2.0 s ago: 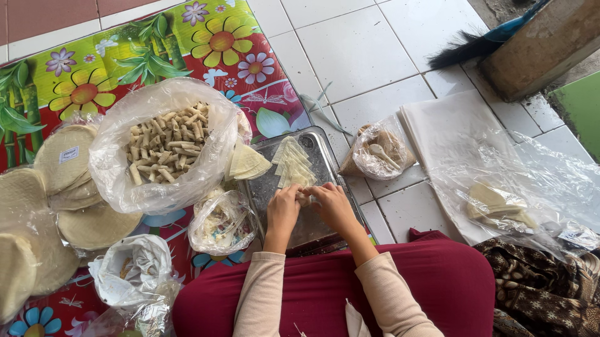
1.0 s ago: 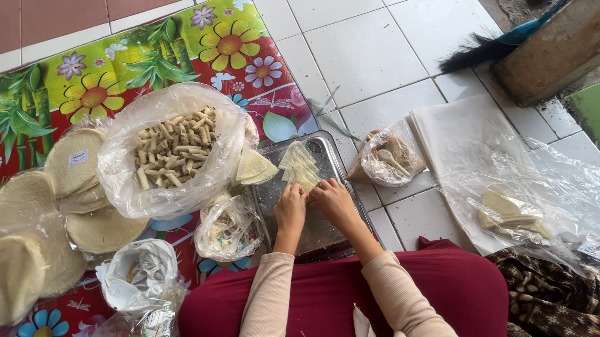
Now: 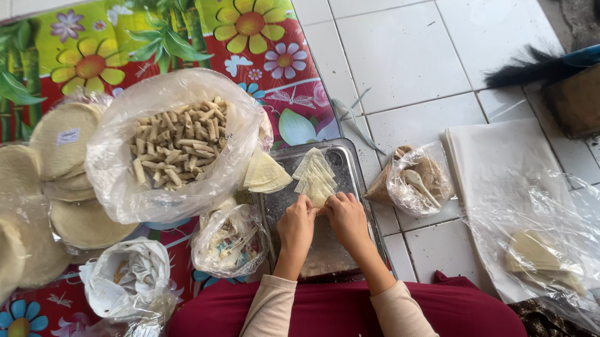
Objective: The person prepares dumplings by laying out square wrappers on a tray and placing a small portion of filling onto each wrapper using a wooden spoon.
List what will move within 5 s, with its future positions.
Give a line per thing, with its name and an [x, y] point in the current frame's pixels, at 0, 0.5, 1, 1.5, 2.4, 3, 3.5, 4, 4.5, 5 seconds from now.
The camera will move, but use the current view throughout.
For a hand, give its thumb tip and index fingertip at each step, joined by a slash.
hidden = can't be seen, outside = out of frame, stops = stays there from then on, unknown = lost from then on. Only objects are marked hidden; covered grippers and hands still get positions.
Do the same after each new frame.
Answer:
thin pale dough wrapper: [318, 200] [318, 201] [317, 203] [317, 200] [315, 198] [316, 193] [318, 191] [177, 172] hidden hidden
small wooden spoon: [420, 186] [420, 186] [420, 186] [420, 186] [420, 186] [420, 186] [420, 186] [417, 191] [414, 182] [417, 174]
left hand: [316, 209]/[310, 207] [315, 208]/[309, 205] [314, 208]/[310, 206] [311, 207]/[309, 203] [305, 204]/[306, 198] [310, 199]/[308, 192] [310, 199]/[309, 184] [210, 188]/[176, 172] [311, 221]/[295, 204] [309, 218]/[302, 214]
right hand: [325, 207]/[329, 206] [319, 211]/[325, 208] [320, 210]/[324, 207] [322, 209]/[321, 201] [320, 205]/[320, 195] [324, 203]/[321, 191] [341, 206]/[325, 181] [421, 213]/[428, 196] [414, 192]/[416, 180] [423, 182]/[424, 177]

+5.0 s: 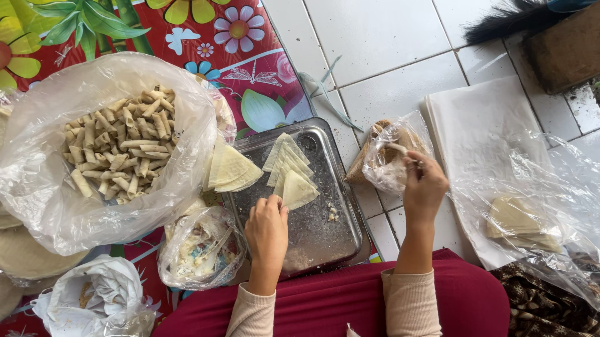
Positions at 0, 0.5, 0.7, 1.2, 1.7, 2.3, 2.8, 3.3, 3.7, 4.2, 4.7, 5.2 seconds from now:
thin pale dough wrapper: [297, 191] [297, 196] [291, 205] [298, 210] [297, 206] [299, 210] [299, 208] [296, 203] [288, 203] [290, 211] [290, 197] [291, 197]
small wooden spoon: [399, 150] [409, 157] [423, 157] [326, 193] [313, 209] [323, 202] [410, 168] hidden hidden hidden hidden hidden
left hand: [286, 209]/[279, 205] [283, 211]/[277, 199] [279, 217]/[270, 203] [286, 222]/[276, 209] [287, 209]/[276, 204] [290, 212]/[283, 204] [301, 209]/[300, 203] [296, 211]/[296, 203] [295, 212]/[294, 205] [289, 216]/[289, 201] [287, 198]/[283, 196] [290, 197]/[285, 196]
right hand: [407, 159]/[408, 154] [432, 163]/[424, 161] [451, 168]/[442, 167] [356, 183]/[348, 185] [330, 208]/[327, 200] [351, 197]/[342, 196] [412, 171]/[414, 164] [372, 170]/[374, 155] [307, 208]/[313, 205] [300, 224]/[297, 210] [292, 196]/[299, 191] [298, 197]/[303, 193]

